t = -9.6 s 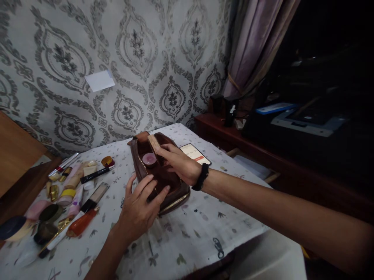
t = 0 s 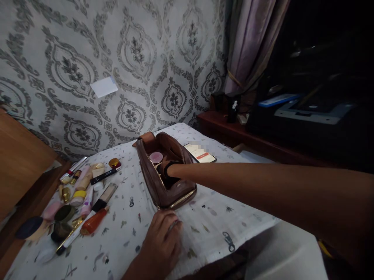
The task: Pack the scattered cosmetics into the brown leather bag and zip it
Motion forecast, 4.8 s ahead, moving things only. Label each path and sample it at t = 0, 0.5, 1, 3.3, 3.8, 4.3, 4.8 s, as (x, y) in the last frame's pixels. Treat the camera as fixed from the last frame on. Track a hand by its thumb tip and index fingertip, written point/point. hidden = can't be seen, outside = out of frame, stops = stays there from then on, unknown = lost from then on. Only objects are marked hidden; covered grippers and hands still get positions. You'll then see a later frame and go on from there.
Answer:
black cosmetic tube: (103, 176) (103, 176) (103, 176) (103, 176) (107, 174) (100, 182) (111, 192)
left hand: (175, 233)/(184, 225) (177, 232)/(185, 225) (177, 233)/(186, 228) (132, 206)/(137, 207) (101, 180)/(102, 176) (100, 185)/(103, 192) (115, 198)/(118, 185)

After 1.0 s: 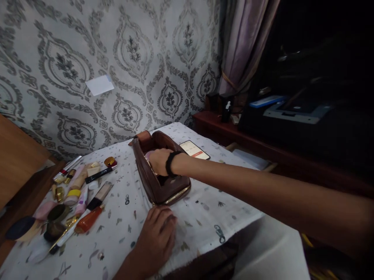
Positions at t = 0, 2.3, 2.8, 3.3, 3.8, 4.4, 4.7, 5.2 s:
black cosmetic tube: (98, 175) (98, 175) (103, 172) (96, 180) (106, 190) (118, 183) (116, 185) (116, 185)
left hand: (170, 227)/(179, 222) (127, 202)/(132, 203) (96, 178)/(98, 174) (95, 183)/(99, 190) (110, 196)/(114, 183) (109, 196)/(110, 186) (98, 183)/(95, 175) (96, 170)/(94, 166)

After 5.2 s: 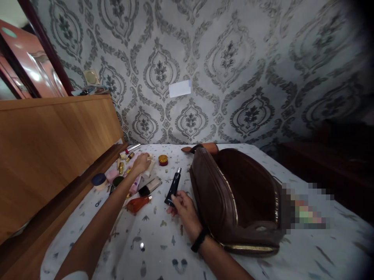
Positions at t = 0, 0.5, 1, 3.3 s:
black cosmetic tube: (173, 188) (176, 186) (175, 186) (168, 179)
left hand: (151, 161)/(150, 157) (155, 156)/(153, 152) (159, 155)/(157, 151) (132, 151)/(131, 149)

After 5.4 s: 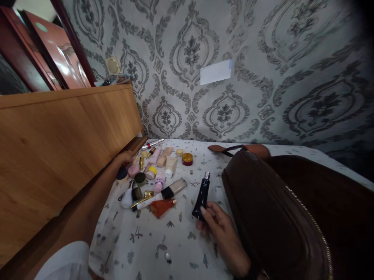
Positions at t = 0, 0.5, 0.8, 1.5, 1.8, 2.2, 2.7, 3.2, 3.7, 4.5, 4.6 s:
black cosmetic tube: (202, 197) (202, 198) (198, 200) (197, 202) (196, 202) (194, 206) (192, 207) stops
round jar with navy lid: (122, 174) (124, 170) (119, 179) (115, 184) stops
left hand: (137, 159)/(136, 157) (128, 176)/(127, 168) (121, 185)/(123, 178) (140, 204)/(144, 200) (135, 209)/(138, 210) (136, 210)/(140, 210) (129, 205)/(130, 202) (138, 197)/(141, 189) (130, 201)/(126, 196) (132, 187)/(133, 185) (141, 178)/(143, 172)
right hand: (199, 203)/(200, 209) (198, 207)/(199, 210) (196, 208)/(197, 208) (196, 209)/(197, 204) (196, 211)/(197, 204) (195, 213)/(195, 200) (193, 216)/(194, 203) (193, 215)/(193, 202) (193, 216)/(193, 203) stops

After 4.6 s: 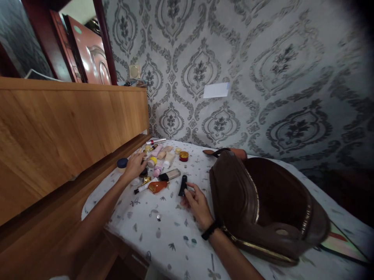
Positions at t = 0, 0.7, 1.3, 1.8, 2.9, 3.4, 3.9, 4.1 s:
pink patterned tube: (158, 169) (158, 169) (162, 167) stops
left hand: (145, 161)/(147, 157) (154, 163)/(155, 159) (163, 170)/(161, 164) (163, 171)/(164, 164) (164, 154)/(162, 150) (158, 151)/(156, 149) (155, 152)/(153, 149) (159, 151)/(157, 149)

